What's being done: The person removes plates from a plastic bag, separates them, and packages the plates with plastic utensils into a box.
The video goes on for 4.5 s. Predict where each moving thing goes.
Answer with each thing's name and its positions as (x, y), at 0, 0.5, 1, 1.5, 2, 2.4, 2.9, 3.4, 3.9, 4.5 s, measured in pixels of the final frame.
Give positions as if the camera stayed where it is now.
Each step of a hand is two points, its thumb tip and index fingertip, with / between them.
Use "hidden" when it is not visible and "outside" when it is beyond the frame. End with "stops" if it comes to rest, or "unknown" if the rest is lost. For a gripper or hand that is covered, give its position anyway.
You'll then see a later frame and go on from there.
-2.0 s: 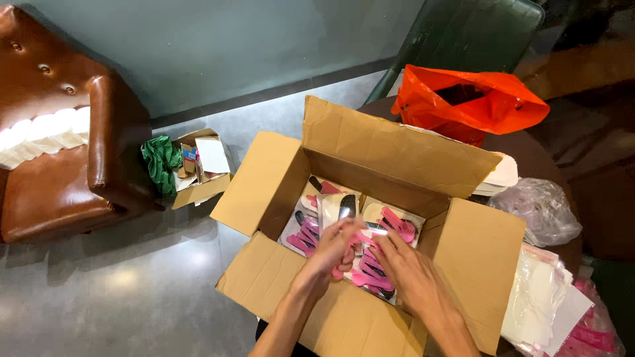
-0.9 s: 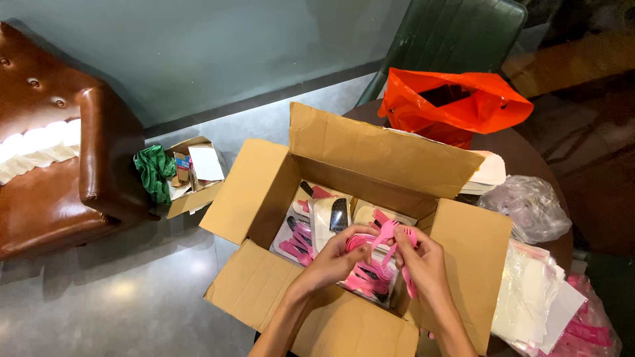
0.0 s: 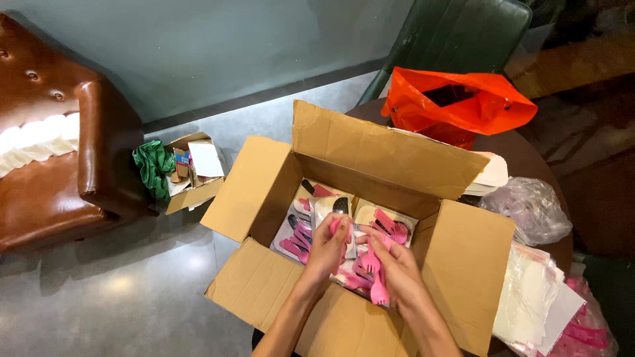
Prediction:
bunch of pink plastic forks: (339, 234) (346, 249) (351, 257) (337, 242) (329, 249) (322, 233) (353, 298) (355, 294) (394, 272) (326, 233)
few pink plastic forks: (376, 270) (386, 256) (390, 245) (398, 256) (386, 240) outside (481, 352) outside (550, 333) hidden
left hand: (344, 221)/(353, 225) (337, 212)/(353, 228) (362, 217)/(375, 232) (351, 224)/(355, 214) (348, 233)/(350, 230) (335, 232)/(337, 241) (360, 333)/(363, 299) (360, 325)/(367, 299) (407, 247)/(413, 256) (330, 211)/(339, 208)
right hand: (370, 238)/(356, 242) (386, 230)/(392, 221) (369, 239)/(363, 232) (403, 226)/(395, 213) (404, 212)/(403, 201) outside/(588, 353) (482, 332)/(484, 325) outside/(511, 346) (563, 309)/(545, 287) (371, 234)/(366, 230)

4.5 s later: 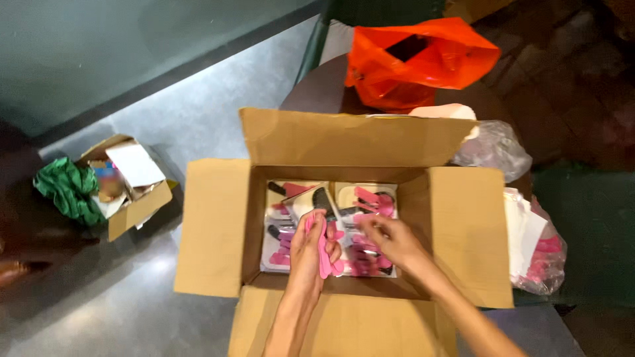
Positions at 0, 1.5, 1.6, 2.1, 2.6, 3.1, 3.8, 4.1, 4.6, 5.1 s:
bunch of pink plastic forks: (321, 244) (301, 252) (311, 251) (324, 267) (322, 266) (307, 256) (322, 245) (337, 243) (354, 231) (350, 218)
clear packet of white plates with black knife: (313, 204) (313, 204) (313, 204) (313, 204) (313, 204) (313, 204) (313, 204) (313, 204) (318, 222) (326, 213)
left hand: (319, 219)/(327, 212) (309, 242)/(316, 228) (306, 237)/(318, 229) (323, 246)/(330, 237) (312, 234)/(326, 231) (298, 230)/(306, 222) (305, 228)/(320, 226) (327, 231)/(341, 231) (305, 200)/(302, 195) (308, 202)/(302, 197)
right hand: (364, 227)/(357, 221) (325, 267)/(329, 254) (324, 265)/(328, 258) (337, 264)/(341, 261) (332, 270)/(338, 252) (315, 280)/(320, 256) (328, 262)/(334, 239) (338, 259)/(336, 260) (354, 251)/(362, 237) (343, 234)/(349, 230)

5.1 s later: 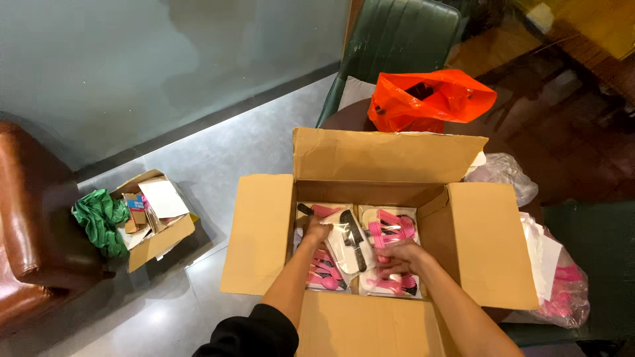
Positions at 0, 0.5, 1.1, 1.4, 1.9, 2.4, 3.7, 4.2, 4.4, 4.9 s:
bunch of pink plastic forks: (379, 238) (464, 230) (457, 237) (451, 313) (377, 327) (413, 279) (386, 254) (385, 251) (387, 248) (388, 245)
clear packet of white plates with black knife: (349, 242) (381, 234) (376, 233) (367, 236) (376, 240) (368, 233) (381, 245) (383, 248) (384, 249) (387, 250)
left hand: (335, 228)/(328, 224) (346, 219)/(350, 206) (327, 194)/(350, 183) (315, 196)/(339, 189) (321, 198)/(352, 187) (312, 207)/(338, 188) (326, 208)/(356, 194) (332, 208)/(362, 191) (337, 209)/(367, 191) (344, 207)/(374, 190)
right hand: (373, 253)/(378, 251) (448, 246)/(442, 241) (433, 259)/(427, 250) (443, 310)/(431, 290) (399, 313)/(381, 302) (450, 289)/(439, 275) (411, 290)/(407, 263) (395, 302)/(389, 280) (391, 302)/(394, 281) (394, 309)/(387, 274)

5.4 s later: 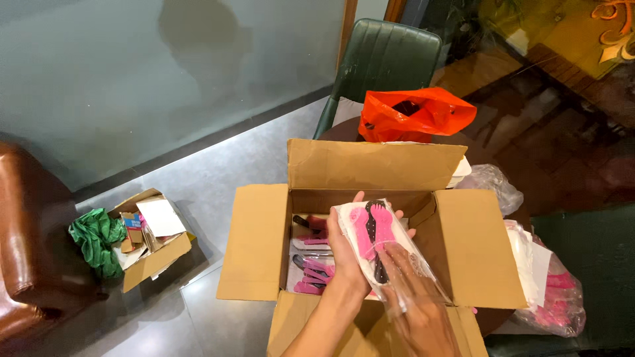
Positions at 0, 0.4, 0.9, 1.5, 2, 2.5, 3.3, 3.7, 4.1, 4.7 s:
bunch of pink plastic forks: (374, 228) (376, 228) (378, 227) (376, 227) (373, 227) (399, 257) hidden hidden hidden hidden
clear packet of white plates with black knife: (377, 243) (380, 243) (382, 243) (382, 244) (381, 247) (401, 263) (374, 298) (367, 295) stops
left hand: (335, 208)/(363, 195) (337, 207)/(369, 191) (339, 204)/(372, 192) (339, 206)/(369, 196) (339, 207)/(372, 205) (363, 289)/(380, 228) (361, 254)/(366, 245) (350, 243)/(360, 235) (349, 244)/(349, 227) (344, 239)/(357, 232)
right hand: (385, 286)/(382, 252) (377, 291)/(376, 258) (398, 284)/(389, 252) (400, 293)/(397, 259) (427, 272)/(419, 265) (436, 239)/(427, 245) (405, 249)/(403, 248) (369, 244)/(365, 234) (351, 235)/(348, 227) (361, 223)/(361, 226)

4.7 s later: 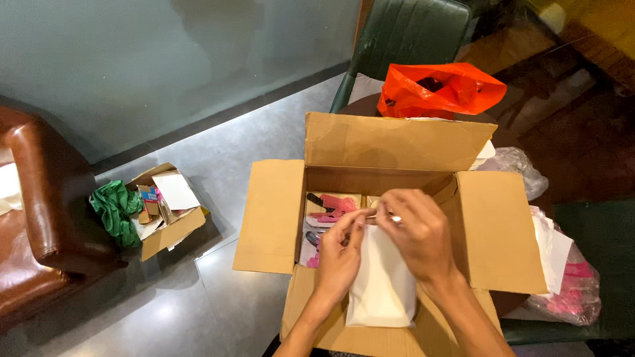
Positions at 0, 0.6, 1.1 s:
clear packet of white plates with black knife: (381, 274) (376, 256) (385, 182)
left hand: (363, 217)/(375, 211) (348, 204)/(359, 198) (372, 179)/(382, 173)
right hand: (382, 202)/(382, 204) (496, 211)/(495, 213) (530, 229)/(526, 232)

